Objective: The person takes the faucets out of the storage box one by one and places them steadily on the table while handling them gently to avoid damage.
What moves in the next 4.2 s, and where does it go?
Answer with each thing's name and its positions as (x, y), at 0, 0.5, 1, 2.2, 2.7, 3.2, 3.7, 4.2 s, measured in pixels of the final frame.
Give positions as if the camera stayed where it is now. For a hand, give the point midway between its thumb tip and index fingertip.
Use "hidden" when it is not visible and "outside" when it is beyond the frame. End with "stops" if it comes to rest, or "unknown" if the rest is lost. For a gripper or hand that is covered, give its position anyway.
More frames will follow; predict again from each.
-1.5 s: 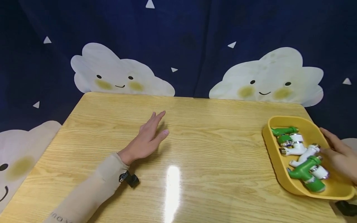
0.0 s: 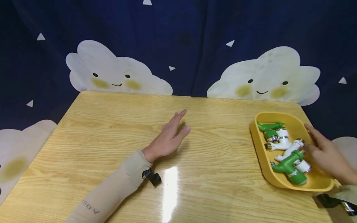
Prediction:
yellow plastic storage box: (291, 152) (282, 149) (274, 148) (261, 148) (253, 148) (247, 147) (241, 145) (235, 143)
green faucet with chrome nozzle: (287, 166) (279, 164) (271, 163) (258, 162) (250, 162) (244, 161) (237, 159) (231, 158)
right hand: (308, 133) (297, 130) (287, 128) (275, 127) (268, 126) (263, 126) (257, 125) (253, 123)

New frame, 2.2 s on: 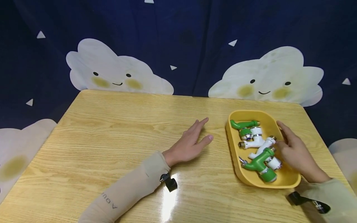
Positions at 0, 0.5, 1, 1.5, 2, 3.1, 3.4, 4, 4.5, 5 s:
yellow plastic storage box: (263, 149) (255, 149) (248, 148) (242, 146) (237, 144) (214, 138) (208, 137) (195, 134) (186, 134) (176, 134)
green faucet with chrome nozzle: (259, 164) (251, 163) (245, 162) (238, 160) (233, 159) (210, 152) (206, 150) (193, 148) (184, 148) (175, 148)
right hand: (277, 128) (270, 127) (265, 127) (259, 126) (255, 124) (232, 119) (228, 119) (216, 118) (207, 118) (198, 118)

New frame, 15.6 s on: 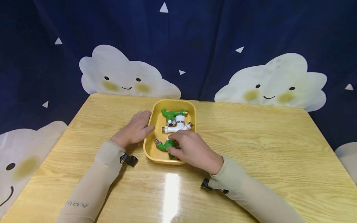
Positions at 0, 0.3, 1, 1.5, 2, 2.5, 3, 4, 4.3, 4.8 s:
right hand: (170, 144) (169, 146) (170, 149) (170, 154) (171, 154) (171, 156) (172, 157) (174, 154) (174, 154) (175, 151)

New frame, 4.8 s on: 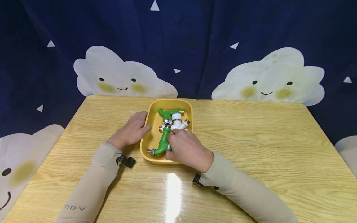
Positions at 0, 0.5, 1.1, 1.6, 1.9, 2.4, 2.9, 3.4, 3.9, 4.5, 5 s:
green faucet with chrome nozzle: (164, 142) (165, 141) (169, 136) (173, 131) (174, 130) (179, 126) (184, 123) (188, 120) (191, 117) (194, 116) (197, 115)
right hand: (172, 150) (173, 148) (176, 141) (181, 136) (182, 134) (186, 129) (189, 125) (194, 122) (195, 120) (199, 119) (203, 117)

